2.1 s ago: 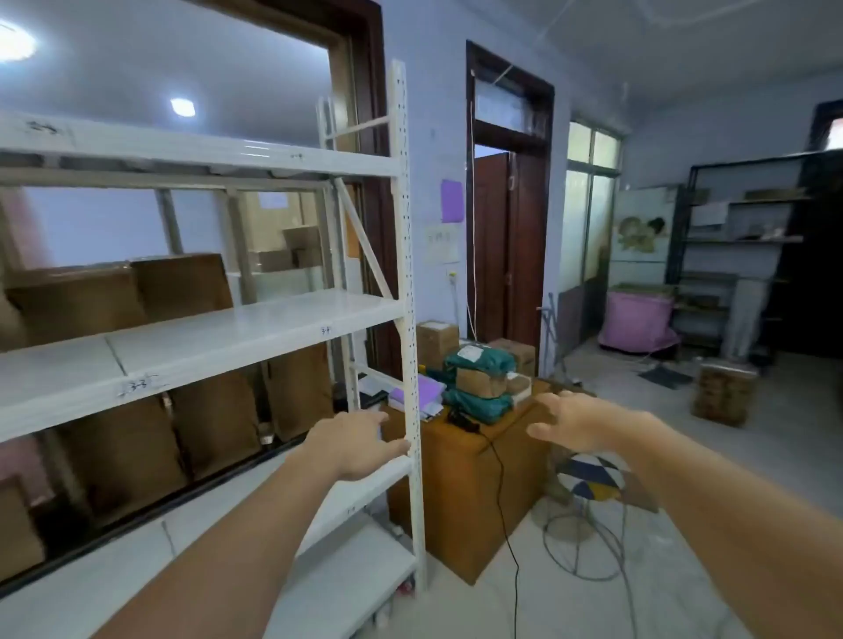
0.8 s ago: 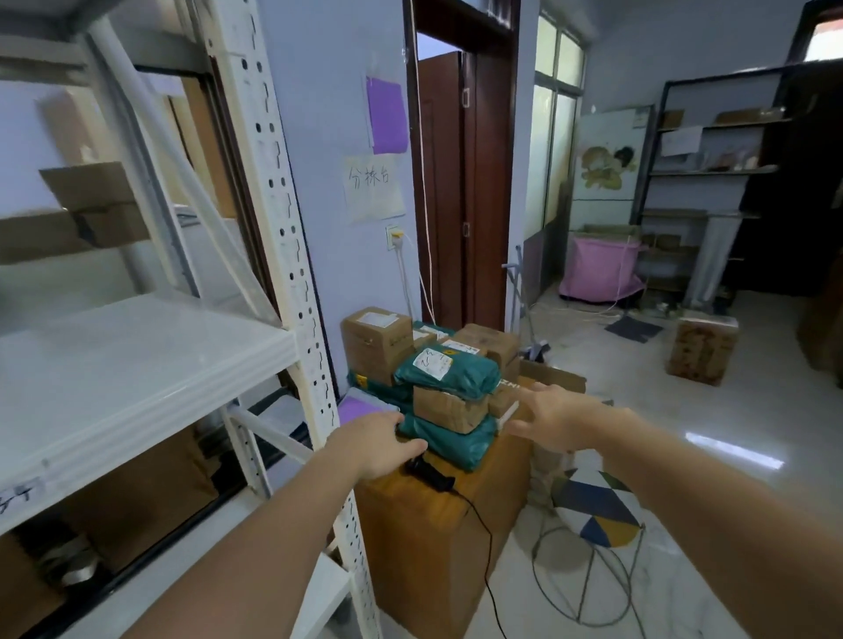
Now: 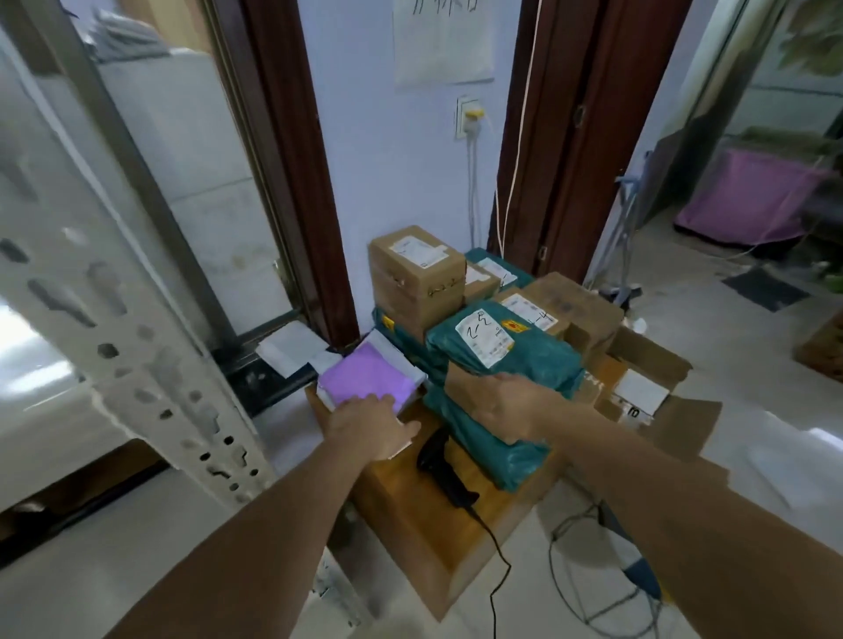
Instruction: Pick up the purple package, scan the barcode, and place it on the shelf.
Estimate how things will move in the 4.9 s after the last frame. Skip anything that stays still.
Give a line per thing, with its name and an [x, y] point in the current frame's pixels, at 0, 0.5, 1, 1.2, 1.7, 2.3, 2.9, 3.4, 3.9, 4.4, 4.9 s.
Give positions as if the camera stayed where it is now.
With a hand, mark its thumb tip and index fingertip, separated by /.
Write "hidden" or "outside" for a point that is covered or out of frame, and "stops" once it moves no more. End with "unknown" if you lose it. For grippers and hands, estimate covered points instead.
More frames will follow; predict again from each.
purple mailer package: [367, 379] [367, 379] [367, 386] [368, 381] [378, 379] [445, 368] [432, 371] [445, 397] [452, 389] [395, 512] outside
black barcode scanner: [441, 465] [439, 464] [432, 473] [436, 471] [445, 364] [497, 322] [507, 351] [500, 386] [521, 374] [431, 459] outside
left hand: [418, 420]/[385, 395] [414, 423]/[383, 428] [372, 414]/[354, 441] [359, 411]/[357, 421] [378, 387]/[371, 378] [436, 349]/[397, 353] [396, 321]/[417, 328] [415, 349]/[426, 350] [423, 337]/[430, 345] [354, 460]/[369, 458] unknown
right hand: [470, 413]/[468, 382] [440, 442]/[444, 425] [431, 483]/[440, 469] [435, 481]/[441, 476] [431, 373]/[434, 373] [479, 357]/[479, 335] [514, 382]/[529, 402] [510, 442]/[535, 449] [538, 429]/[554, 430] [468, 547]/[475, 545] unknown

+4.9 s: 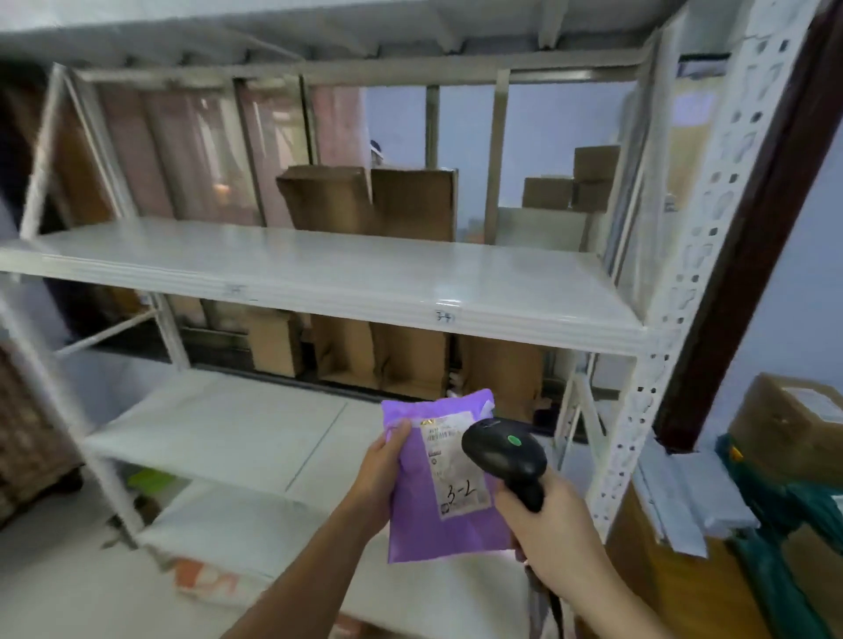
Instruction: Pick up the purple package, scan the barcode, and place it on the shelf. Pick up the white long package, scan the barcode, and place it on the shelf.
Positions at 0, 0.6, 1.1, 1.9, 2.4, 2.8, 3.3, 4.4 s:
purple mailer package: [444, 474] outside outside [3, 229] [87, 220] [119, 225] [129, 224] hidden
black barcode scanner: [508, 458] [19, 381] outside outside [55, 220] [64, 210] [67, 199] outside
left hand: [413, 423]/[433, 436] outside outside outside [66, 197]/[69, 203] [114, 221]/[104, 197] [128, 210]/[121, 190] [216, 417]/[298, 387]
right hand: [498, 492]/[499, 482] [9, 417]/[14, 415] outside outside [45, 238]/[44, 236] [56, 223]/[60, 227] [61, 210]/[65, 215] outside

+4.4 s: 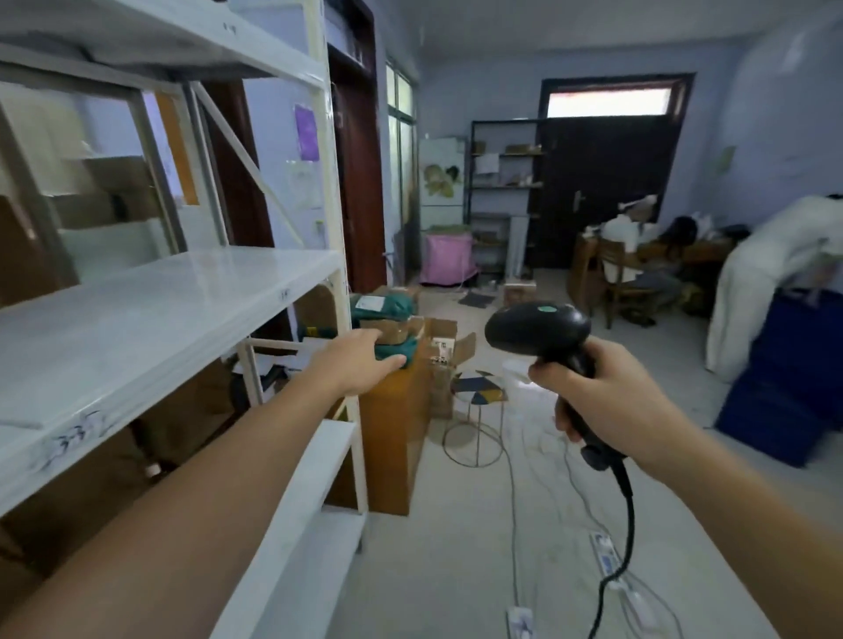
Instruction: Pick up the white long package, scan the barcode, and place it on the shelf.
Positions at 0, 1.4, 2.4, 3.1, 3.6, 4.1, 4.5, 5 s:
black barcode scanner: [544, 339] [464, 268] [388, 273] [365, 295] [367, 295] [365, 282] [382, 275] [391, 268]
long white package: hidden [324, 335] [324, 335] [319, 347] [325, 350] [329, 321] [347, 308] [364, 292]
left hand: [407, 353]/[380, 328] [418, 295]/[401, 288] [369, 317]/[356, 323] [341, 354]/[322, 367] [331, 360]/[328, 367] [339, 331]/[333, 334] [357, 311]/[342, 325] [379, 308]/[368, 306]
right hand: [529, 365]/[531, 366] [462, 279]/[462, 277] [390, 279]/[393, 279] [370, 300]/[370, 299] [371, 300]/[373, 299] [369, 288]/[371, 289] [384, 282]/[385, 281] [394, 275]/[396, 276]

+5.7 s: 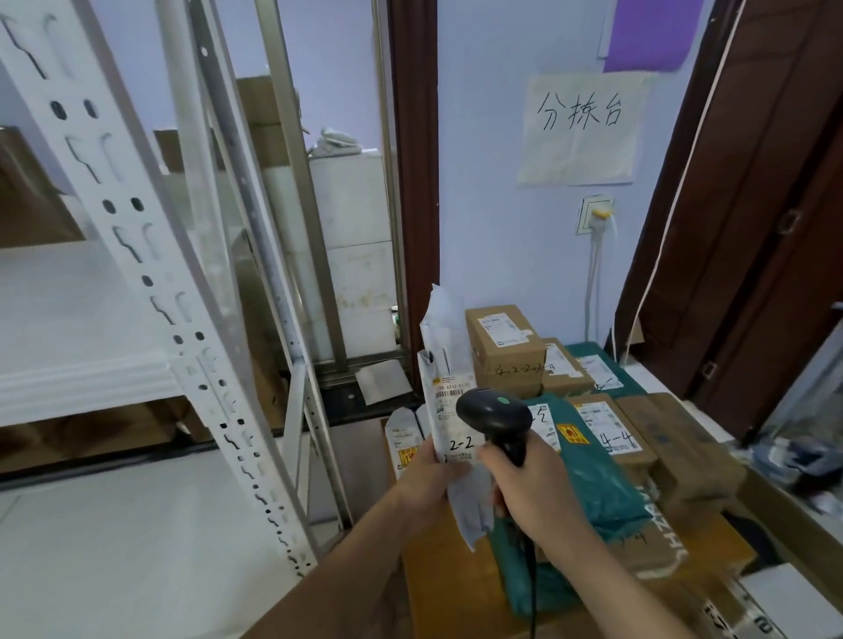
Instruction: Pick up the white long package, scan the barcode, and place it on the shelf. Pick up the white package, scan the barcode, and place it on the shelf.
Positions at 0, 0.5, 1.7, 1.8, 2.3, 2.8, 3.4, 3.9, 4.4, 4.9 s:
black barcode scanner: [498, 420] [405, 474] hidden hidden hidden hidden outside outside hidden hidden
long white package: [454, 412] [374, 476] outside hidden hidden outside outside outside hidden hidden
left hand: [470, 469]/[470, 442] [389, 537]/[391, 506] outside unknown
right hand: [478, 448]/[485, 458] [399, 514]/[410, 523] unknown

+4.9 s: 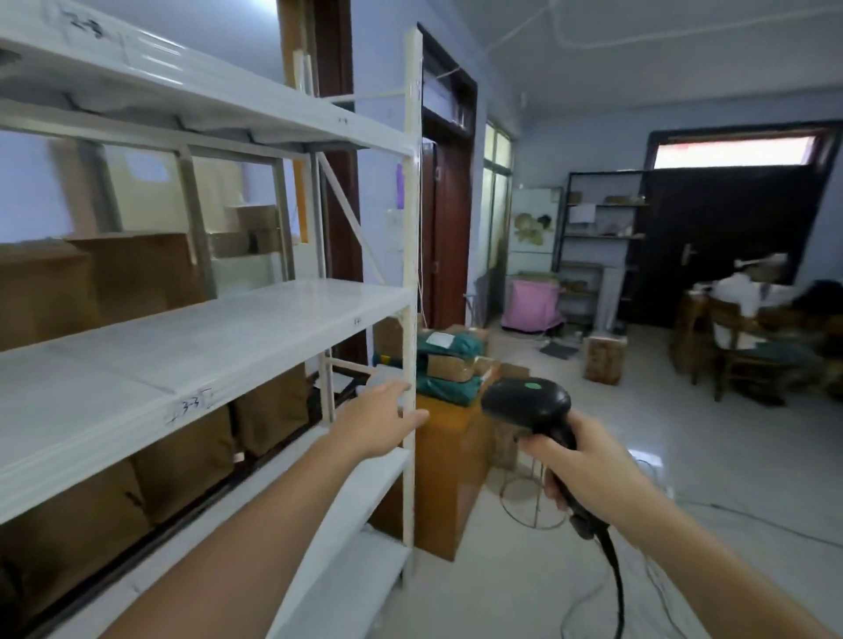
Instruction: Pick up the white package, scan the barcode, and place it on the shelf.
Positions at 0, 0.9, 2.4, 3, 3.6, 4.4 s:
black barcode scanner: [531, 410] [503, 352] [465, 307] [437, 323] [426, 335] [424, 322]
white package with yellow sticker: [382, 395] [382, 395] [382, 395] [382, 395] [384, 395] [389, 361]
left hand: [429, 407]/[411, 378] [454, 367]/[445, 352] [435, 342]/[418, 348] [411, 375]/[391, 387] [401, 396]/[383, 411] [408, 367]/[401, 369]
right hand: [522, 437]/[524, 437] [498, 367]/[496, 365] [467, 314]/[470, 315] [440, 329]/[440, 329] [430, 339]/[433, 339] [427, 328]/[432, 328]

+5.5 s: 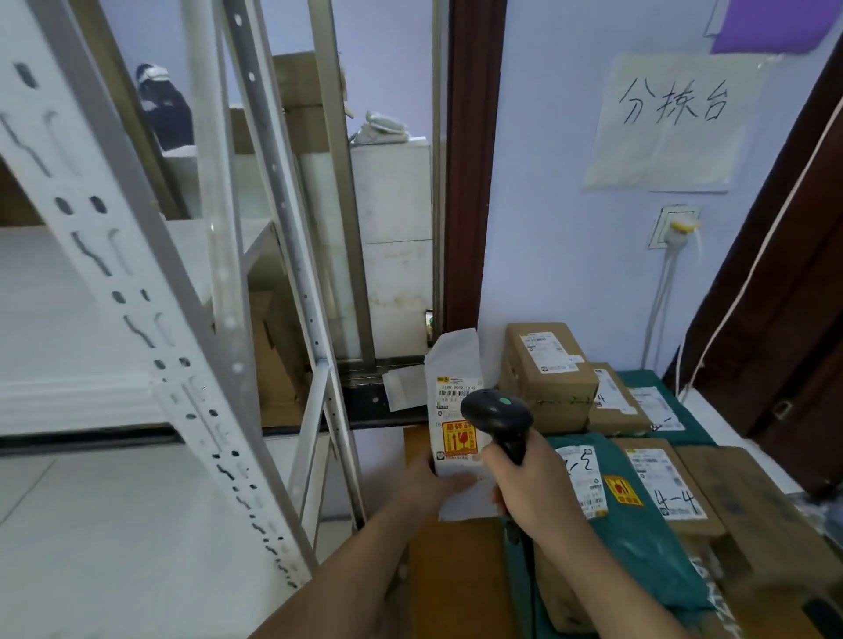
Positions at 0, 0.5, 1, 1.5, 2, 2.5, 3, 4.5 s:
black barcode scanner: [501, 420] [483, 609] outside hidden outside outside outside outside
white package with yellow sticker: [458, 424] [408, 613] outside outside outside outside outside outside
left hand: [476, 477]/[466, 458] outside outside outside outside outside outside outside
right hand: [485, 449]/[488, 453] outside outside unknown

